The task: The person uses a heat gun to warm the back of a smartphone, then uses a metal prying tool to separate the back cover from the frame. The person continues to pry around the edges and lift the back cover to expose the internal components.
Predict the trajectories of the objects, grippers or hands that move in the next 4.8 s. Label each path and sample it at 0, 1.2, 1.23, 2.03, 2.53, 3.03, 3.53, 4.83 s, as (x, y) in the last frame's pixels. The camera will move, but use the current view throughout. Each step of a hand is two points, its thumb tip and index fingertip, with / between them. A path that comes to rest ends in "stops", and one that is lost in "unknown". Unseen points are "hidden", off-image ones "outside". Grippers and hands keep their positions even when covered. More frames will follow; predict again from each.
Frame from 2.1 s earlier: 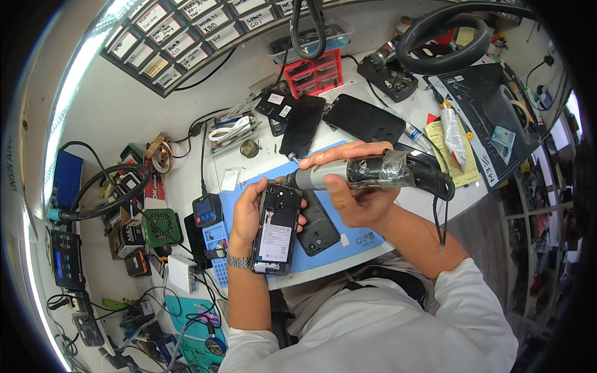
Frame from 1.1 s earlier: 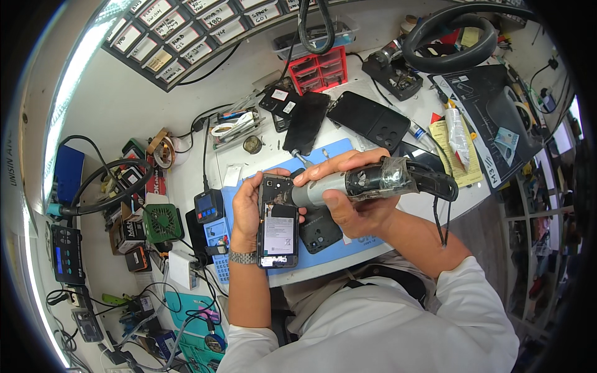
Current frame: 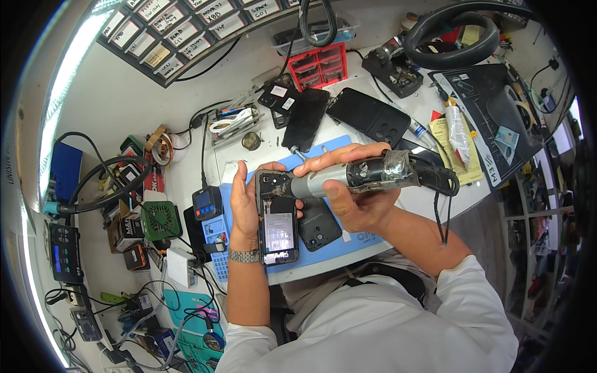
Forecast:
smartphone with exposed battery: (277, 218) (278, 220) (279, 220) (275, 212) (279, 210) (281, 211) (278, 210) (287, 195)
gray corded electric screwdriver: (354, 175) (356, 182) (356, 183) (385, 140) (356, 156) (351, 165) (364, 158) hidden
left hand: (239, 161)/(283, 168) (238, 161)/(280, 168) (238, 162)/(280, 169) (255, 181)/(273, 158) (255, 165)/(279, 159) (256, 164)/(279, 162) (246, 166)/(277, 155) (289, 165)/(287, 159)
right hand: (325, 185)/(343, 155) (317, 196)/(344, 160) (315, 197)/(344, 161) (388, 132)/(378, 115) (334, 158)/(351, 138) (323, 171)/(348, 146) (349, 161)/(364, 135) unknown

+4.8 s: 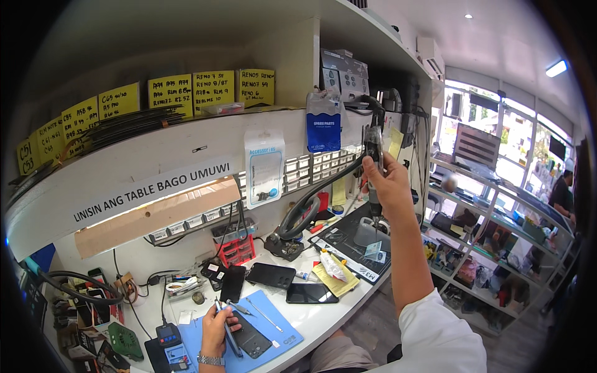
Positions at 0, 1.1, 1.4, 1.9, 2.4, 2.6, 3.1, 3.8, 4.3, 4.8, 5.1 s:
smartphone with exposed battery: (229, 330) (220, 327) (220, 325) (220, 327) (220, 330) (216, 328) (208, 323) (207, 323) (201, 322) (200, 314) (198, 314)
gray corded electric screwdriver: (373, 160) (357, 141) (335, 146) stops
thin metal pry tool: (264, 314) (264, 314) (264, 314) (264, 314) (264, 314) (264, 314) (260, 314) (245, 287) (234, 279) (243, 284) (242, 287)
left hand: (227, 308)/(225, 308) (194, 298)/(214, 307) (185, 299)/(215, 305) (190, 300)/(222, 299) (196, 300)/(224, 305) (188, 299)/(217, 303) (175, 303)/(203, 295) (173, 306)/(201, 296) (163, 311)/(194, 297) (188, 301)/(189, 301) (187, 301)/(186, 300)
right hand: (361, 160)/(366, 158) (360, 122)/(338, 134) (344, 197)/(342, 193) (230, 301)/(227, 292) (225, 312)/(223, 302) (233, 316)/(229, 309) (252, 317)/(253, 313) (248, 291)/(252, 295) (240, 280)/(241, 294) (236, 300)/(241, 292) (236, 301)/(241, 294)

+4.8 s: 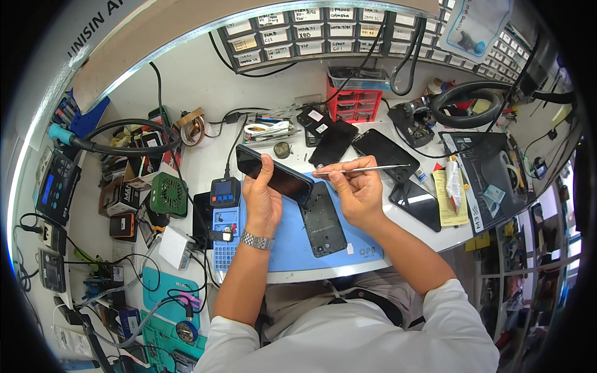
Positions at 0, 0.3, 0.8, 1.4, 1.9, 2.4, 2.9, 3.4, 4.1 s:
thin metal pry tool: (362, 169) (359, 175) (356, 178) (351, 200) (352, 203) (355, 205) (354, 204) (371, 184) (336, 214)
left hand: (265, 156)/(266, 154) (263, 155)/(263, 152) (262, 155)/(263, 151) (261, 157)/(254, 153) (266, 161)/(259, 157) (268, 163)/(257, 159) (261, 158)/(256, 154) (271, 163)/(259, 157) (276, 166)/(265, 164)
right hand: (332, 176)/(344, 166) (332, 177)/(343, 170) (331, 179)/(344, 171) (321, 191)/(332, 189) (320, 191)/(329, 191) (319, 187)/(328, 190) (314, 179)/(322, 183) (316, 185)/(325, 184) (317, 191)/(322, 195)

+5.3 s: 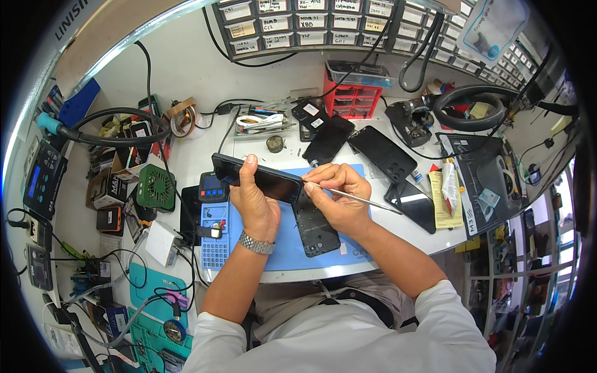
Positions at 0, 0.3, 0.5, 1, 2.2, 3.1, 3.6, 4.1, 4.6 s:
smartphone with exposed battery: (257, 179) (256, 180) (257, 180) (262, 181) hidden hidden (261, 176) (271, 172) (273, 174)
thin metal pry tool: (353, 197) (352, 200) (353, 204) (350, 204) hidden (331, 183) hidden hidden hidden
left hand: (250, 157)/(250, 158) (245, 158)/(252, 156) (250, 158)/(252, 159) (258, 162)/(255, 162) (234, 153)/(243, 157) (234, 151)/(248, 153) (255, 155)/(244, 154) (286, 153)/(253, 152) (291, 154)/(255, 154)
right hand: (308, 187)/(324, 187) (306, 190)/(322, 189) (308, 189)/(324, 191) (311, 186)/(327, 191) (286, 186)/(289, 178) (293, 177)/(297, 182) (299, 196)/(292, 186) (312, 193)/(311, 194) (314, 193)/(314, 184)

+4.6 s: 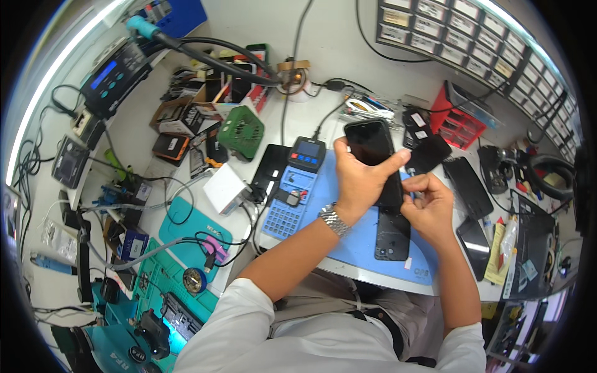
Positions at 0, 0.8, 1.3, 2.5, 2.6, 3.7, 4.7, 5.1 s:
smartphone with exposed battery: (376, 165) (356, 171) (373, 155) (388, 181) (388, 181) (389, 190) (402, 190) (390, 196)
thin metal pry tool: hidden (415, 172) (444, 173) (459, 178) (458, 178) (466, 189) (449, 215) (444, 190)
left hand: (405, 152)/(366, 138) (344, 152)/(355, 136) (388, 154)/(373, 123) (396, 194)/(389, 154) (398, 194)/(391, 154) (392, 159)/(390, 154) (411, 180)/(399, 162) (406, 181)/(390, 151)
right hand: (404, 199)/(408, 190) (397, 183)/(394, 184) (411, 174)/(415, 169) (424, 179)/(439, 182) (425, 179)/(441, 182) (439, 173)/(443, 169) (423, 179)/(431, 184) (435, 176)/(433, 165)

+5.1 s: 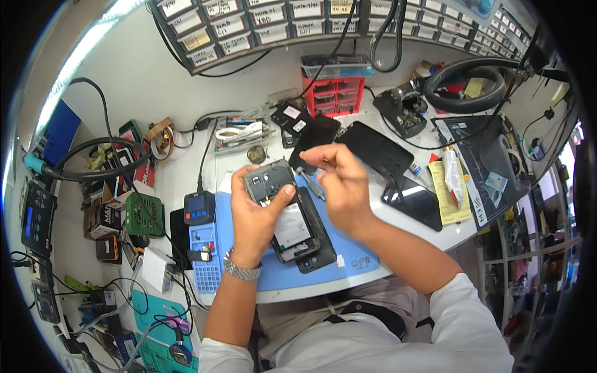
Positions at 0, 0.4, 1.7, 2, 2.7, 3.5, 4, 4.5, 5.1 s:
smartphone with exposed battery: (283, 211) (276, 221) (261, 227) (258, 209) (256, 197) (268, 203) (287, 219) (282, 211) (260, 184)
thin metal pry tool: (338, 174) (325, 154) (302, 175) (297, 179) (279, 196) (295, 186) (336, 225) (323, 245) (291, 230)
left hand: (291, 188)/(263, 167) (292, 200)/(271, 172) (266, 194)/(254, 180) (247, 176)/(230, 166) (239, 200)/(214, 181) (274, 214)/(237, 198) (307, 218)/(278, 210) (287, 204)/(260, 198) (236, 172)/(223, 153)
right hand: (318, 167)/(309, 158) (296, 187)/(297, 171) (305, 206)/(309, 209) (291, 208)/(299, 206) (288, 203)/(300, 194) (286, 213)/(306, 198) (294, 215)/(321, 209) (283, 219)/(305, 195) (284, 220)/(281, 166)

